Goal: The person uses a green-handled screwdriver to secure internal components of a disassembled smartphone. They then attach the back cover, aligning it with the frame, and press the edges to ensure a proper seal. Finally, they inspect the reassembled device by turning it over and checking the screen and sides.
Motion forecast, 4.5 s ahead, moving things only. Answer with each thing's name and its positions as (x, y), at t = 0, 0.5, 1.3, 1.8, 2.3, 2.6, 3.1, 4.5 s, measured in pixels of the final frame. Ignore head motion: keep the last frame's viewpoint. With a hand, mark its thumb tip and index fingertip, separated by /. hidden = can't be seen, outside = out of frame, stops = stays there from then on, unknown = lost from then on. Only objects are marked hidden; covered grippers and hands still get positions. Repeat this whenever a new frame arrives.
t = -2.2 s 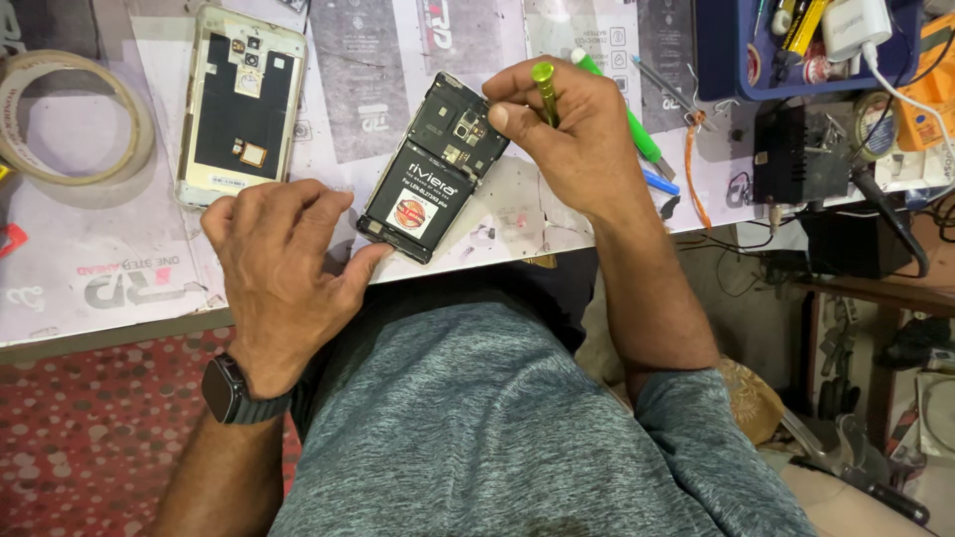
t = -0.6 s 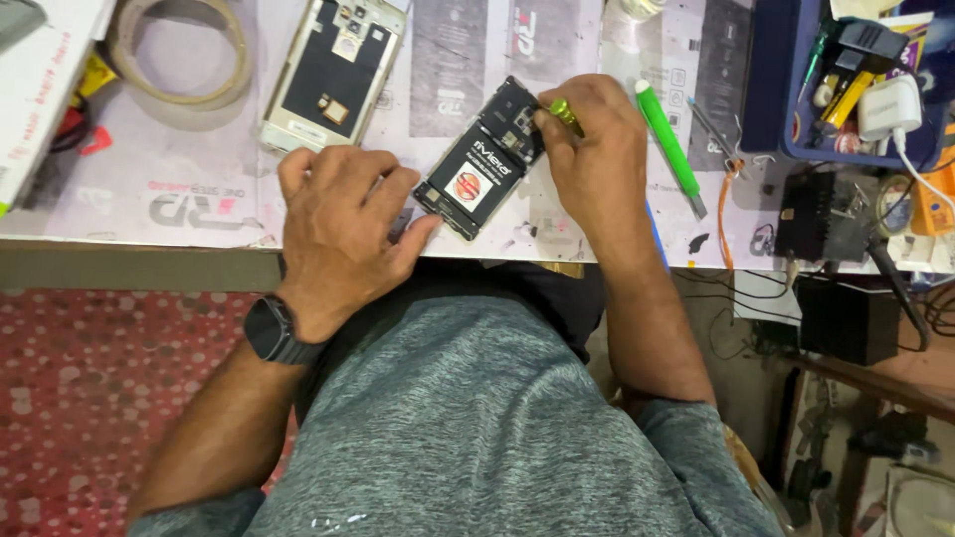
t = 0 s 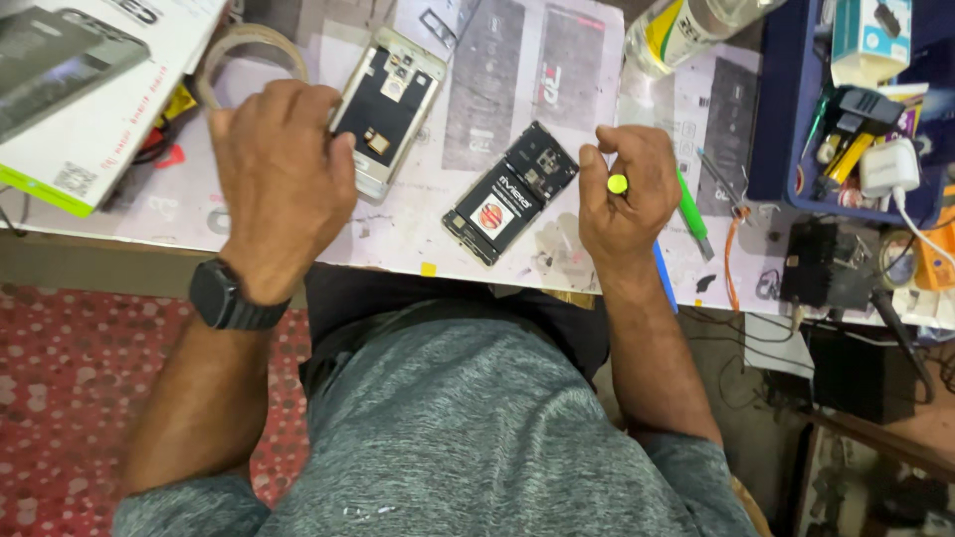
opened black smartphone with battery: (510, 192) (510, 192) (510, 192) (510, 192) (510, 192) (510, 192) (528, 284) (532, 214)
yellow-green metallic screwdriver: (618, 185) (613, 191) (613, 193) (636, 196) (680, 159) (678, 161) (650, 300) (657, 204)
small gold fingerprint sensor module: (378, 143) (378, 143) (387, 151) (483, 154) (592, 159) (586, 168) (593, 291) (582, 195)
left hand: (341, 145)/(333, 109) (310, 106)/(329, 97) (357, 138)/(370, 148) (379, 139)/(394, 142) (567, 161)/(585, 149) (580, 162)/(597, 143) (537, 319)/(519, 260) (525, 196)/(552, 166)
right hand: (589, 148)/(603, 132) (582, 153)/(601, 133) (581, 152)/(608, 131) (591, 156)/(603, 144) (627, 153)/(615, 141) (616, 166)/(618, 142) (609, 299)/(607, 291) (595, 200)/(599, 183)

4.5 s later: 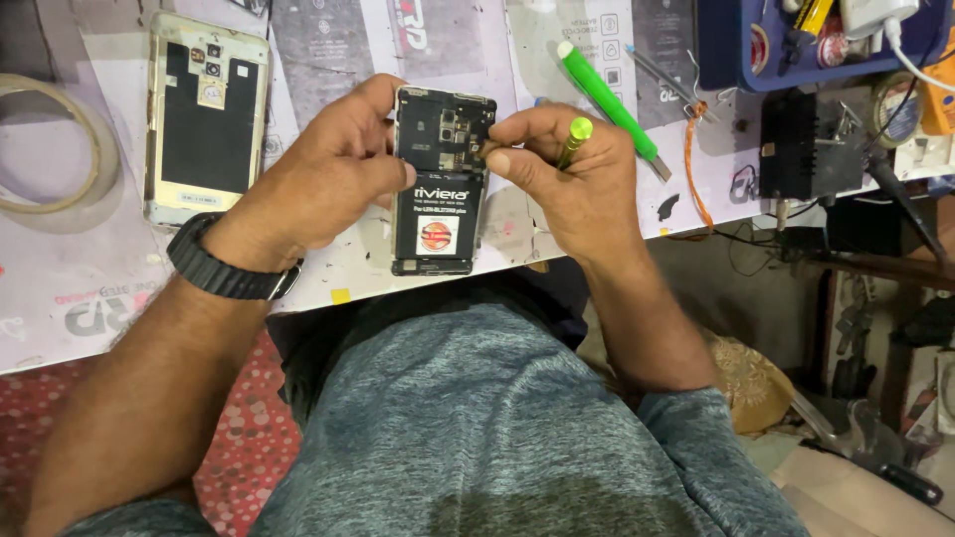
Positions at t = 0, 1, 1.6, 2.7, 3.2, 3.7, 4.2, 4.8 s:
yellow-green metallic screwdriver: (575, 143) (572, 143) (563, 180) (557, 205) (564, 208) (563, 201) (574, 191) (591, 175)
small gold fingerprint sensor module: (486, 148) (479, 142) (474, 152) (481, 155) (487, 154) (486, 152) (496, 145) (511, 131)
right hand: (496, 157)/(496, 133) (496, 152)/(504, 113) (490, 161)/(508, 124) (496, 164)/(527, 131) (502, 163)/(542, 128) (503, 161)/(542, 122) (510, 154)/(548, 112) (523, 151)/(545, 117)

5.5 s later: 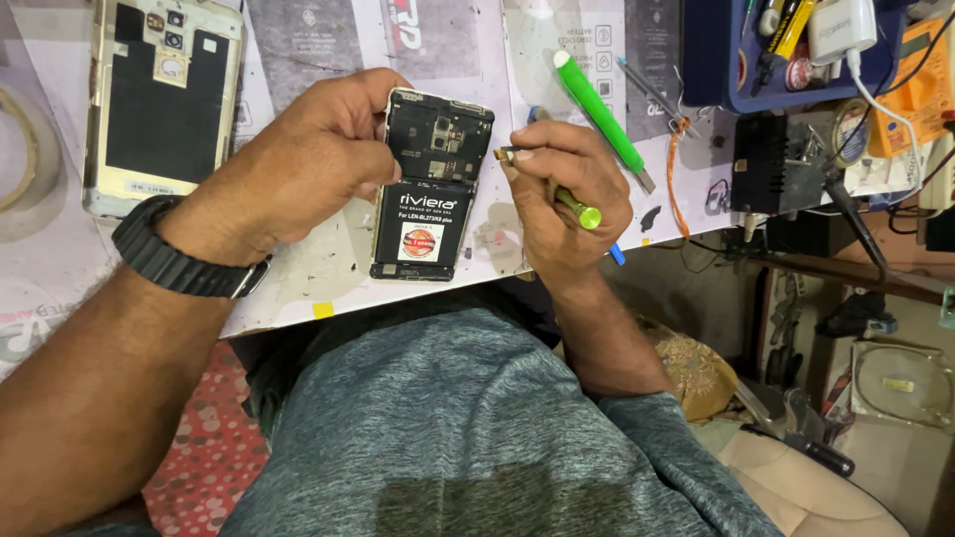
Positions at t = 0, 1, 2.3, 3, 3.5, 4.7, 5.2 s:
yellow-green metallic screwdriver: (576, 206) (578, 207) (579, 207) (577, 209) (575, 208) (540, 282) (551, 246)
small gold fingerprint sensor module: (504, 154) (507, 154) (507, 151) (506, 151) (501, 149) (492, 195) (484, 169)
right hand: (507, 158)/(525, 159) (508, 159)/(527, 161) (512, 160)/(531, 156) (509, 161)/(531, 154) (509, 161)/(527, 153) (495, 196)/(506, 204) (491, 178)/(517, 176)

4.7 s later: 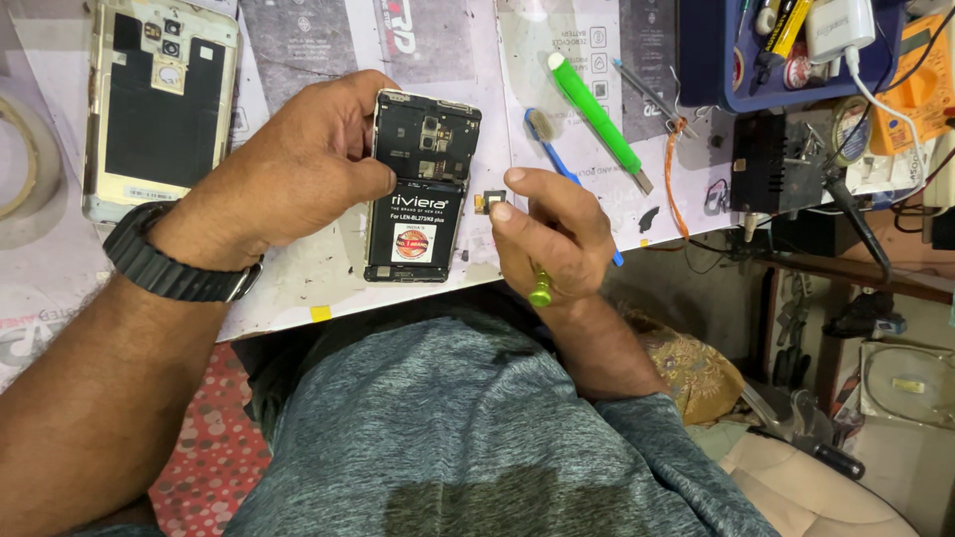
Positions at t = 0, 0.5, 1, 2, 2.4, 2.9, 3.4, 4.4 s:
opened black smartphone with battery: (421, 186) (422, 187) (423, 184) (426, 185) (426, 186) (424, 188) (426, 188) (422, 156)
yellow-green metallic screwdriver: (540, 285) (550, 249) (572, 204) (545, 172) (541, 169) (545, 170) (543, 175) (554, 195)
small gold fingerprint sensor module: (491, 200) (483, 174) (479, 172) (459, 167) (456, 166) (459, 169) (457, 170) (460, 150)
left hand: (396, 182)/(422, 141) (396, 182)/(419, 144) (403, 177)/(425, 133) (420, 171)/(427, 136) (419, 171)/(426, 136) (418, 172)/(428, 135) (420, 171)/(426, 137) (409, 148)/(401, 98)
right hand: (494, 201)/(505, 208) (490, 182)/(515, 180) (497, 176)/(505, 146) (478, 167)/(472, 156) (475, 165)/(468, 154) (478, 169)/(470, 157) (477, 170)/(468, 158) (480, 160)/(515, 138)

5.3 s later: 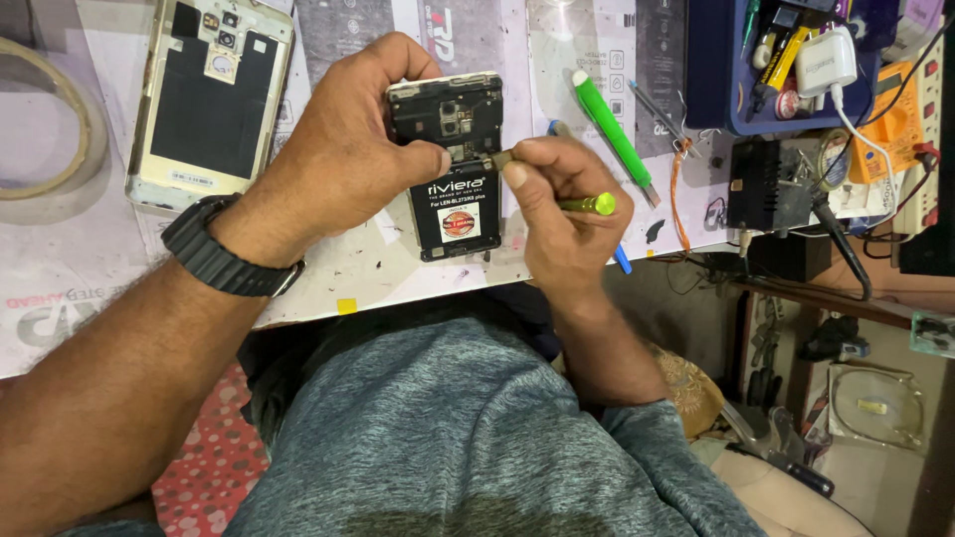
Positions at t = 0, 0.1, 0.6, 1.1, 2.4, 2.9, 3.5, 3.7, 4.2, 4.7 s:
opened black smartphone with battery: (451, 167) (451, 167) (442, 178) (446, 186) (429, 197) stops
yellow-green metallic screwdriver: (586, 204) (595, 199) (545, 189) (504, 135) (526, 125) (517, 139) (510, 150) (505, 157) stops
small gold fingerprint sensor module: (498, 160) (505, 156) (461, 166) (468, 168) (471, 186) (467, 188) (462, 186) stops
left hand: (447, 156)/(438, 105) (450, 151)/(443, 94) (446, 156)/(451, 110) (439, 154)/(460, 135) (451, 145)/(467, 124) (442, 152)/(467, 123) (439, 163)/(465, 124) (447, 163)/(467, 128) (438, 159)/(441, 136) (438, 164)/(447, 145)
right hand: (516, 169)/(527, 150) (521, 162)/(528, 143) (487, 176)/(466, 174) (480, 154)/(489, 113) (483, 168)/(492, 142) (475, 170)/(490, 145) (472, 170)/(488, 144) (466, 175)/(483, 146) stops

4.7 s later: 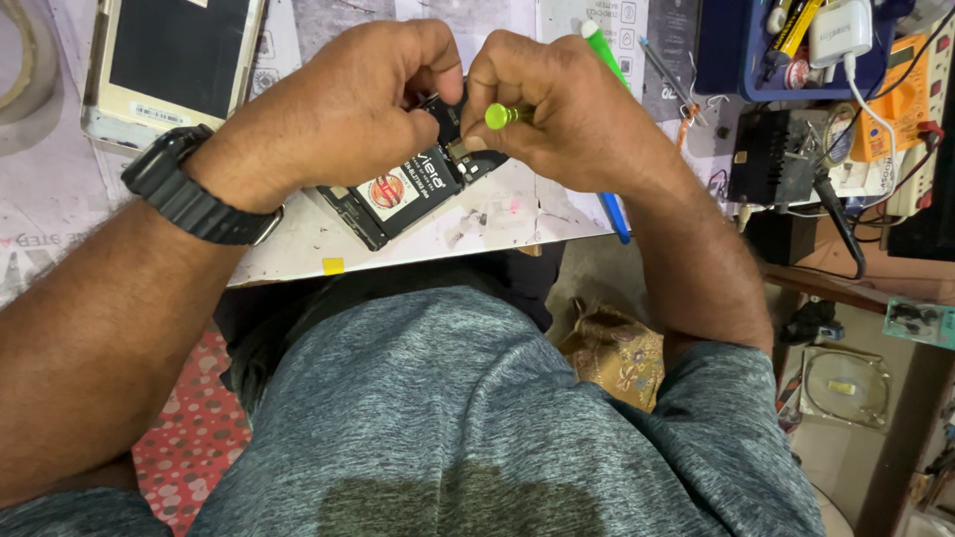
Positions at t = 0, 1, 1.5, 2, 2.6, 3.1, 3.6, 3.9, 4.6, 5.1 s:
opened black smartphone with battery: (422, 164) (441, 133) stops
yellow-green metallic screwdriver: (506, 115) (523, 94) (531, 95) (540, 89) (528, 101) (525, 102) (533, 96) (532, 95) (522, 98) (532, 101)
small gold fingerprint sensor module: (458, 149) (467, 135) (468, 137) (473, 134) (464, 139) stops
left hand: (437, 124)/(447, 103) (432, 159)/(454, 115) (425, 194)/(450, 124) (419, 206)/(441, 153) (422, 204)/(440, 159) (422, 210)/(443, 157) (424, 205)/(437, 157) (422, 208)/(442, 155) (419, 197)/(456, 151) (422, 204)/(429, 136)
right hand: (466, 137)/(484, 106) (479, 122)/(499, 102) (483, 123)/(499, 100) (486, 119)/(504, 93) (481, 126)/(502, 103) stops

